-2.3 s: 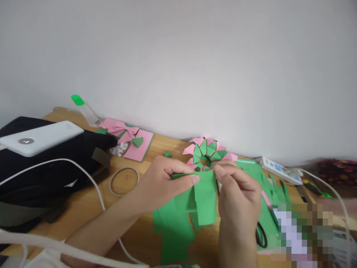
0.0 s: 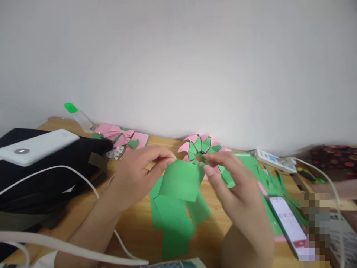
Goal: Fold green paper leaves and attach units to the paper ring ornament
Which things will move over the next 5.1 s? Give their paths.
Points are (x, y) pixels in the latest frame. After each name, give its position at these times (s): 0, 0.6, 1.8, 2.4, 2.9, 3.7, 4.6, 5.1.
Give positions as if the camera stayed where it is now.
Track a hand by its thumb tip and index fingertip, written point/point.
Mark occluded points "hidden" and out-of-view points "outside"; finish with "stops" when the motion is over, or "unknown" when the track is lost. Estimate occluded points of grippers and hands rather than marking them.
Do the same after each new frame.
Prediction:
folded green paper square: (182, 179) (186, 175) (180, 184) (185, 167) (181, 173) (180, 159) (188, 148) (190, 147)
left hand: (167, 156)/(171, 164) (184, 161)/(185, 160) (182, 164)/(181, 163) (185, 165)/(185, 164) (184, 166)/(187, 151) (177, 156)/(176, 136) (184, 172)/(189, 147) (181, 167)/(188, 150)
right hand: (207, 166)/(205, 165) (201, 161)/(198, 166) (194, 171)/(193, 165) (194, 167)/(197, 175) (195, 169)/(195, 150) (197, 168)/(203, 141) (197, 171)/(206, 154) (196, 171)/(204, 160)

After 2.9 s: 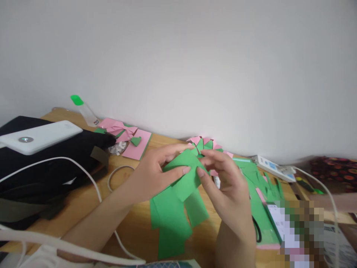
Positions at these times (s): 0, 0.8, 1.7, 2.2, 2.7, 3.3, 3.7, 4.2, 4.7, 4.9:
folded green paper square: (185, 173) (185, 160) (196, 149) (198, 148) (199, 175) (202, 170) (203, 177) (205, 179) (202, 176) (203, 176)
left hand: (189, 167)/(193, 153) (182, 157)/(183, 136) (190, 174)/(198, 149) (188, 168)/(197, 152) (182, 175)/(198, 180) (184, 170)/(207, 172) (188, 173)/(209, 158) (190, 173)/(210, 164) (190, 168)/(203, 161) (193, 172)/(202, 162)
right hand: (199, 171)/(201, 152) (202, 170)/(210, 143) (203, 173)/(213, 157) (201, 173)/(211, 162) (202, 176)/(200, 175) (205, 175)/(200, 174) (204, 178)/(200, 175) (202, 177)/(201, 175) (204, 174)/(206, 172) (203, 173)/(205, 173)

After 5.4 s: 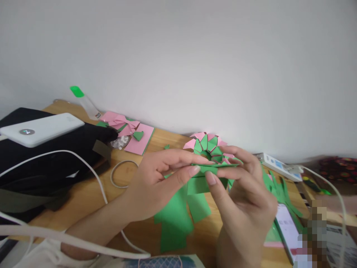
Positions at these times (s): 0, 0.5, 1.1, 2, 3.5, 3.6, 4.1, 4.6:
folded green paper square: (208, 176) (207, 176) (206, 178) (204, 178) (200, 181) (201, 185) (197, 188) (190, 172)
left hand: (199, 168)/(215, 163) (200, 168)/(205, 165) (202, 167)/(200, 166) (204, 171)/(202, 167) (198, 163)/(199, 167) (197, 165)/(200, 169) (201, 166)/(200, 173) (198, 165)/(191, 174)
right hand: (208, 174)/(212, 176) (208, 176)/(214, 178) (206, 177)/(212, 182) (205, 178)/(210, 183) (208, 170)/(212, 177) (215, 168)/(220, 166) (207, 171)/(208, 179) (203, 171)/(205, 179)

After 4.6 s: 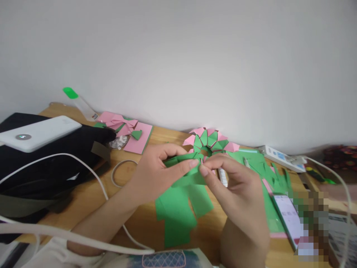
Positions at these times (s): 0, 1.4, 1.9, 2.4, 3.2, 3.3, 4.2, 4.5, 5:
folded green paper square: (189, 169) (200, 175) (202, 177) (189, 208) (181, 199) stops
left hand: (197, 162)/(189, 171) (202, 174)/(185, 183) (202, 179)/(181, 186) (185, 204)/(172, 211) (170, 221)/(177, 202) (169, 220)/(176, 200) (172, 218)/(177, 195) (172, 217)/(177, 195) (180, 223)/(181, 195)
right hand: (202, 167)/(203, 175) (213, 166)/(219, 172) (222, 160)/(217, 169) (196, 185)/(194, 183) (190, 205)/(185, 204) (189, 205)/(185, 204) (190, 192)/(191, 199) stops

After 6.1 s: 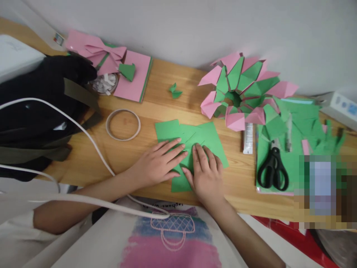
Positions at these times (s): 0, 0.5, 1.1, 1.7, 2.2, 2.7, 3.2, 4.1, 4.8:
folded green paper square: (190, 153) (188, 153) (187, 151) (185, 151) (188, 148) (193, 144) (192, 149) (197, 157) (206, 154)
left hand: (180, 175)/(186, 154) (178, 172)/(184, 152) (174, 167)/(181, 149) (174, 168)/(182, 150) (171, 166)/(183, 151) (178, 156)/(183, 153) (189, 153)/(183, 157) (192, 154)/(189, 142) (193, 174)/(203, 150)
right hand: (182, 166)/(190, 147) (178, 168)/(193, 147) (175, 169)/(193, 148) (176, 175)/(188, 150) (196, 181)/(211, 157) (204, 155)/(205, 148) (198, 163)/(193, 167) (201, 169)/(203, 157) (215, 157)/(220, 148)

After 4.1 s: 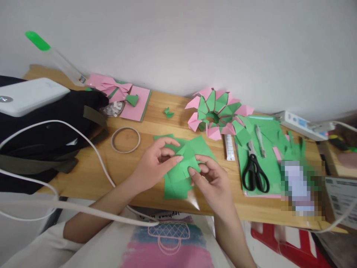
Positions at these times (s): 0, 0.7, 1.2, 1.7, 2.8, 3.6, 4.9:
left hand: (182, 157)/(179, 149) (183, 173)/(189, 152) (186, 174)/(189, 155) (181, 161)/(182, 146) (171, 170)/(179, 167) (168, 167)/(177, 166) (170, 172)/(181, 168)
right hand: (189, 169)/(191, 160) (198, 157)/(202, 151) (202, 151)/(198, 159) (194, 156)/(194, 158) (191, 174)/(189, 173) (193, 166)/(191, 167) (188, 164)/(187, 166)

